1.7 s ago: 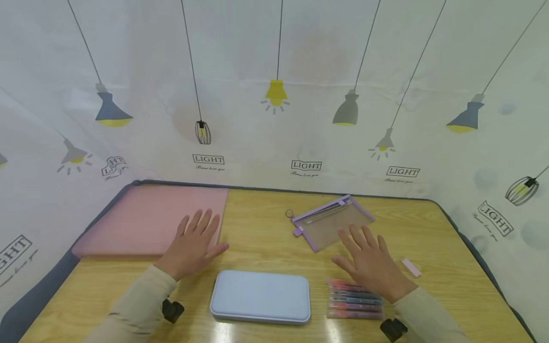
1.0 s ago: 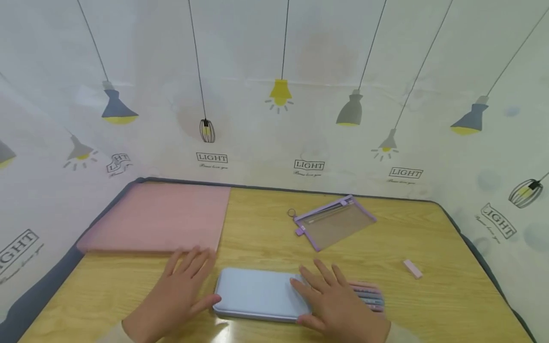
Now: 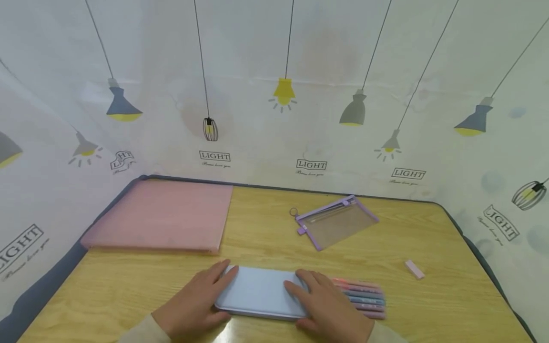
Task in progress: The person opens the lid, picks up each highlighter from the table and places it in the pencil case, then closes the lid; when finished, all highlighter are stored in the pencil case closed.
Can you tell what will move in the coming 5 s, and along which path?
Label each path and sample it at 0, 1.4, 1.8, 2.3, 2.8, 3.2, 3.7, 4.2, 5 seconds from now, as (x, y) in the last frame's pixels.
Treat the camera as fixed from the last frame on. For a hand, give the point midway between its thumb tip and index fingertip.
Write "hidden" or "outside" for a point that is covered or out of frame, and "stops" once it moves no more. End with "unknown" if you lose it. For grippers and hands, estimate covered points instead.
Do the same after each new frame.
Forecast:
light blue pencil case: (263, 292) (264, 293) (266, 286) (268, 282) stops
orange highlighter: (356, 283) (356, 283) (356, 283) (356, 283) (356, 283) (356, 283) (352, 281) (335, 278) (280, 290)
left hand: (238, 284) (231, 274) stops
right hand: (290, 297) (291, 285) (305, 256) (306, 244) (349, 265) (356, 279) (357, 277) (342, 277) (289, 284)

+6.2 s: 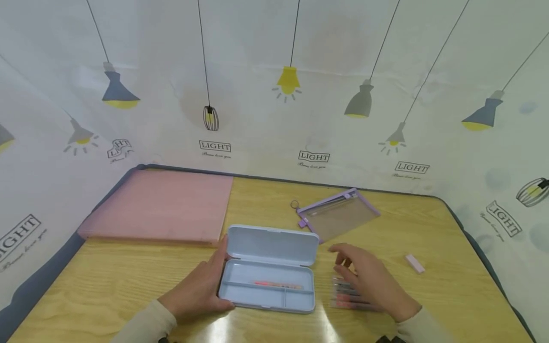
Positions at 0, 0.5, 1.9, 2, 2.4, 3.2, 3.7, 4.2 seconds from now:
pink highlighter: (341, 279) (341, 279) (354, 275) (352, 274) (308, 276) (279, 278) stops
right hand: (329, 257) (360, 275) (359, 269) (356, 268) (318, 269) (288, 271) (285, 275) (306, 269)

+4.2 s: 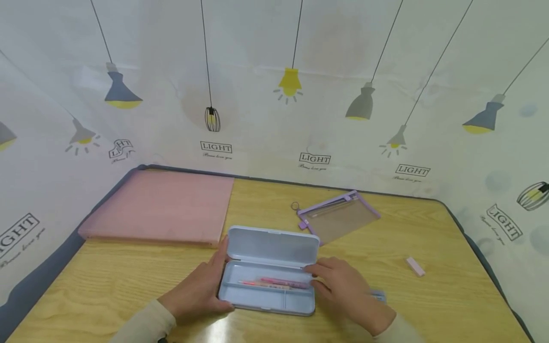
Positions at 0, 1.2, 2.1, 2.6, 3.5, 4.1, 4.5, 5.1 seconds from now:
gray highlighter: (360, 290) (360, 290) (355, 284) (323, 279) (278, 281) (273, 278) (278, 279) (278, 279)
right hand: (306, 271) (363, 284) (363, 279) (332, 274) (288, 276) (283, 276) (303, 274) (366, 283)

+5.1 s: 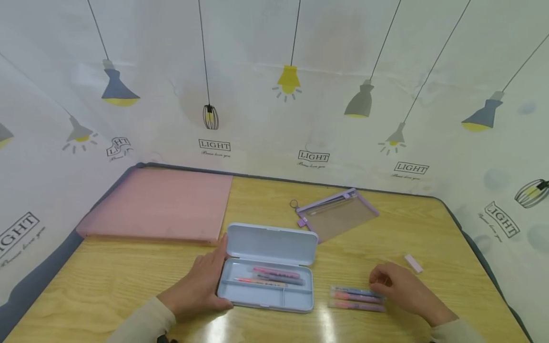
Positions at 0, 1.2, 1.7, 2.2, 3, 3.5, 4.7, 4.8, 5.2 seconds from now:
blue highlighter: (355, 291) (355, 289) (312, 273) (288, 276) (280, 277) stops
right hand: (364, 280) (365, 282) (328, 270) (301, 273) (294, 274) (344, 274) (366, 289) (365, 289) (361, 288)

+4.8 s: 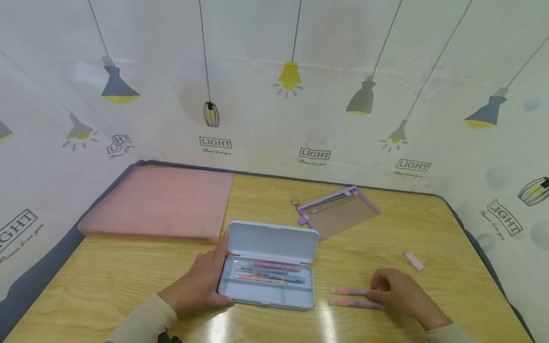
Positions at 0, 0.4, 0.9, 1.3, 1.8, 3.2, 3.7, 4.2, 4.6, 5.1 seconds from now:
pink and purple highlighter: (354, 293) (352, 287) (309, 287) (281, 298) (248, 294) (255, 295) stops
right hand: (366, 286) (362, 286) (324, 285) (295, 291) (263, 290) (308, 280) (358, 283) (364, 295) (363, 293) (362, 298)

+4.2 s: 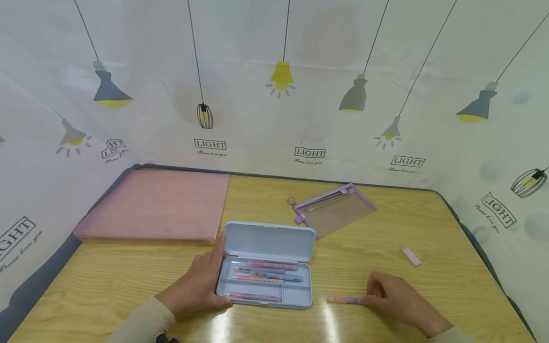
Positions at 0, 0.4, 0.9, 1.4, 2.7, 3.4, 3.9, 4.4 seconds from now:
peach and purple highlighter: (352, 300) (352, 299) (351, 301) (347, 294) (247, 289) (244, 290) (251, 290) (251, 290)
right hand: (362, 291) (361, 290) (360, 295) (355, 289) (259, 279) (260, 287) (280, 240) (301, 225)

